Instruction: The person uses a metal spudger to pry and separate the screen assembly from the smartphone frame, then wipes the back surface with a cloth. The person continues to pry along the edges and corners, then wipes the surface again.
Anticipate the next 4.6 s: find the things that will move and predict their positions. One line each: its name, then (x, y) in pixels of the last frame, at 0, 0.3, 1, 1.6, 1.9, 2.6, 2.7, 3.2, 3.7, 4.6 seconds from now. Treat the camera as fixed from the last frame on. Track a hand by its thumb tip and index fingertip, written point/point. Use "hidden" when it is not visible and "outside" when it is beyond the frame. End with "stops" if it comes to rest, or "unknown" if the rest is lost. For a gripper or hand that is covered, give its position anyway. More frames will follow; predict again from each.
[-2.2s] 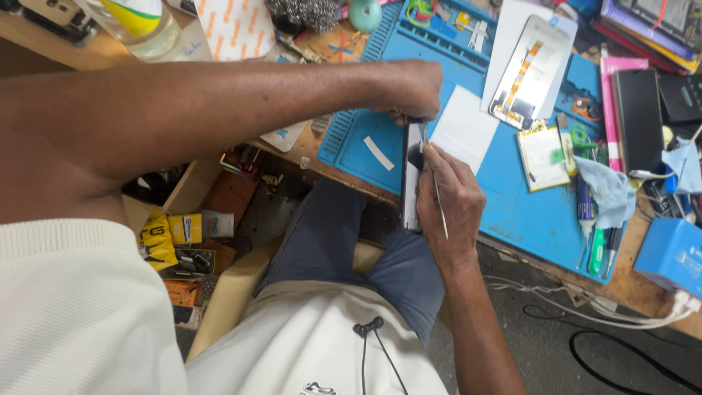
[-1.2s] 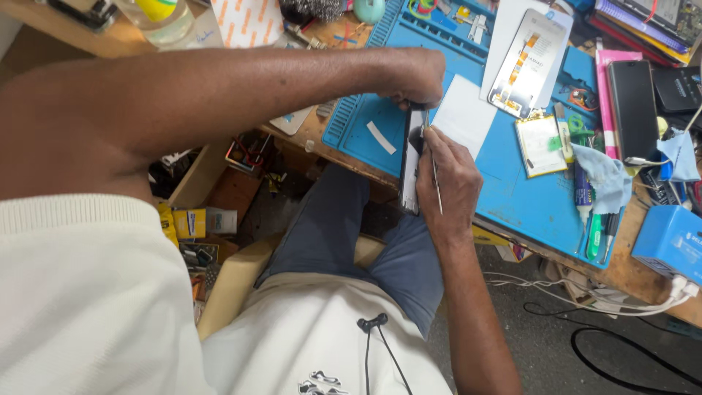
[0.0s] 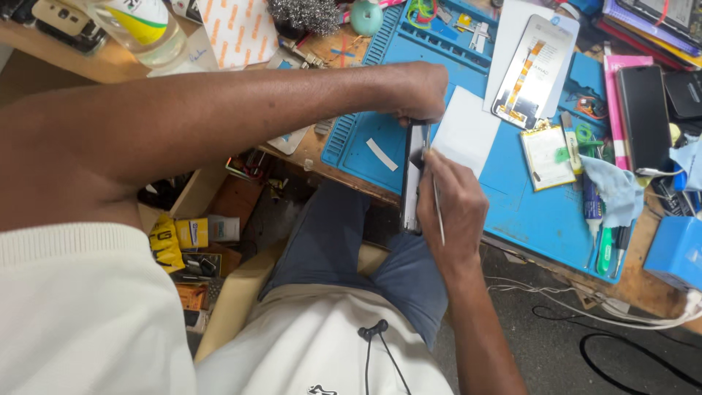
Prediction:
smartphone frame: (415, 174) (415, 176) (415, 175) (415, 175) (414, 175) (443, 173) (444, 173) (435, 182) (443, 182) (426, 159)
metal tweezers (pry tool): (434, 192) (439, 184) (440, 205) (440, 185) (536, 223) (536, 179) stops
light blue cloth: (615, 191) (615, 191) (615, 191) (615, 191) (615, 191) (635, 180) (689, 171) (422, 123) (463, 162) (584, 204)
left hand: (427, 112)/(421, 119) (425, 113)/(418, 117) (426, 113)/(419, 119) (424, 115)/(418, 121) (423, 115)/(419, 117) (425, 133)/(425, 116) (425, 136)/(427, 120) (425, 140)/(427, 130) (425, 142)/(427, 131) (374, 98)/(424, 97)
right hand: (430, 166)/(430, 148) (429, 165)/(428, 147) (430, 174)/(430, 155) (429, 170)/(428, 150) (491, 188)/(490, 182) (645, 188)/(656, 193) (657, 180)/(663, 183) (436, 124)/(441, 119) (464, 166)/(473, 161) (404, 206)/(460, 142)

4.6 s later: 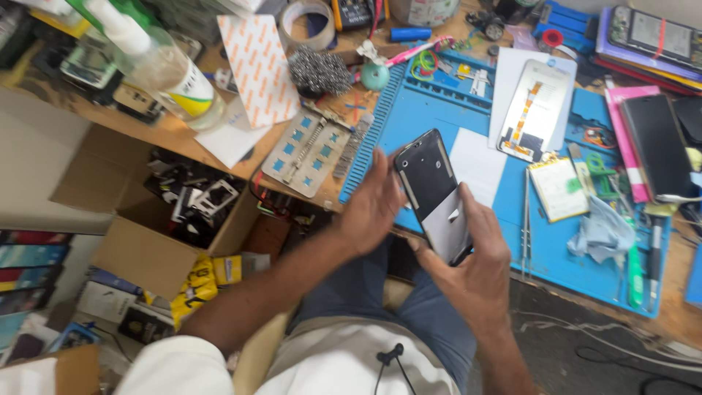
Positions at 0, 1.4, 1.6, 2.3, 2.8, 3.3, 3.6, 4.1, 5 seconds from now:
smartphone frame: (434, 197) (443, 201) (450, 211) (439, 247) (439, 251) (441, 246) (443, 240) (445, 235) (398, 179)
left hand: (381, 147)/(429, 142) (422, 176)/(426, 140) (430, 172)/(437, 152) (442, 191)/(441, 198) (443, 198)/(443, 199) (435, 204)/(442, 197) (427, 189)/(440, 195) (428, 188)/(436, 185) (362, 148)/(420, 137)
right hand: (417, 242)/(465, 181) (444, 214)/(453, 187) (473, 209)/(468, 188) (471, 202)/(463, 199) (469, 205)/(460, 199) (468, 208)/(460, 199) (475, 208)/(463, 197) (482, 204)/(470, 195) (590, 237)/(616, 221)

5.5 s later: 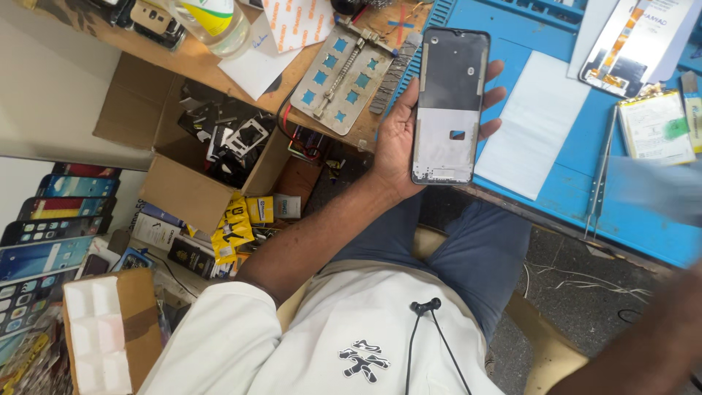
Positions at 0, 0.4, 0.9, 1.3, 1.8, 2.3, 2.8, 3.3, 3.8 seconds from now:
smartphone frame: (450, 108) (444, 108) (454, 113) (454, 116) (461, 131) (461, 130) (458, 126) (455, 127) (459, 135)
metal tweezers (pry tool): (601, 173) (601, 173) (601, 173) (601, 173) (601, 173) (601, 173) (601, 173) (652, 149) outside
light blue cloth: (563, 180) (430, 171) (411, 104) (417, 98) outside (527, 33) outside outside outside
left hand: (410, 78)/(470, 65) (410, 85)/(461, 65) (408, 83)/(474, 89) (402, 84)/(479, 88) (437, 81)/(506, 80) (435, 90)/(487, 101) (427, 84)/(490, 83) (431, 80)/(496, 81) (441, 84)/(492, 60)

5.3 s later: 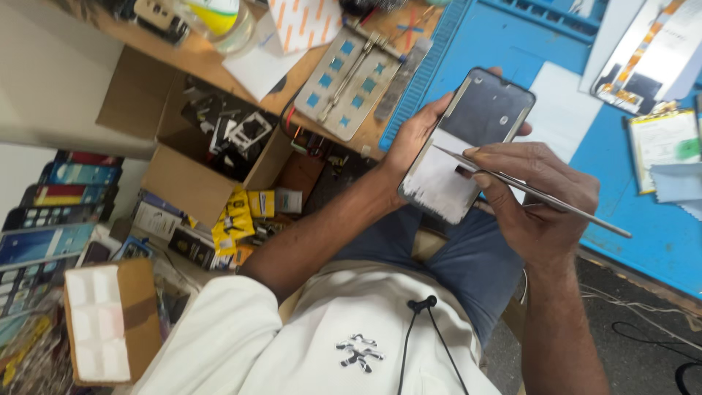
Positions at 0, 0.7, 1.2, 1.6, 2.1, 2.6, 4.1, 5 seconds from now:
smartphone frame: (466, 146) (508, 135) (523, 165) (530, 160) stops
metal tweezers (pry tool): (532, 191) (633, 230) (664, 222) (542, 216) (514, 211) (506, 216) (560, 212) (567, 208)
left hand: (452, 94)/(495, 84) (519, 73)/(569, 85) (558, 126)/(566, 110) (481, 217)/(457, 118) (485, 214)/(452, 126) (486, 208)/(453, 131) (479, 217)/(469, 158) (480, 218)/(470, 157)
right hand: (471, 174)/(476, 162) (595, 175)/(610, 149) (646, 192)/(638, 160) (513, 185)/(519, 170) (491, 181)/(495, 168) (487, 181)/(492, 167) (520, 170)/(522, 156) (526, 170)/(528, 157)

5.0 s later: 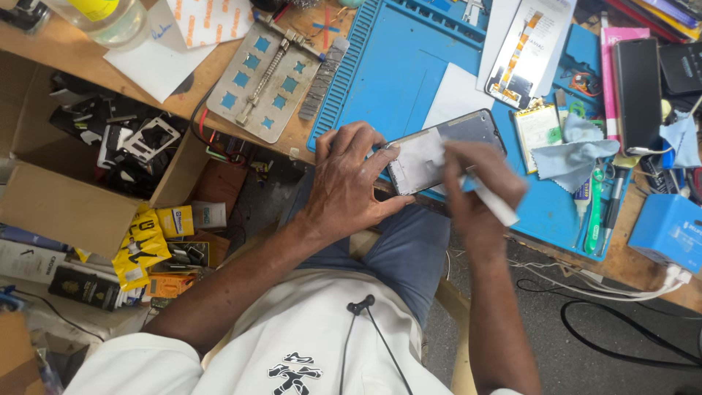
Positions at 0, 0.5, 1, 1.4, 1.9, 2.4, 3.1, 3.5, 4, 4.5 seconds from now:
metal tweezers (pry tool): (482, 189) (479, 135) (476, 129) (511, 113) (538, 101) (546, 95) (541, 149) (491, 181) (465, 191) (446, 212)
right hand: (443, 159)/(444, 148) (441, 137)/(442, 128) (441, 126)/(444, 122) (465, 113)/(468, 110) (478, 108)/(479, 104) (491, 105)/(494, 99) (503, 126)/(509, 115) (469, 156)/(472, 147) (450, 170)/(454, 156) (430, 177)/(434, 170)

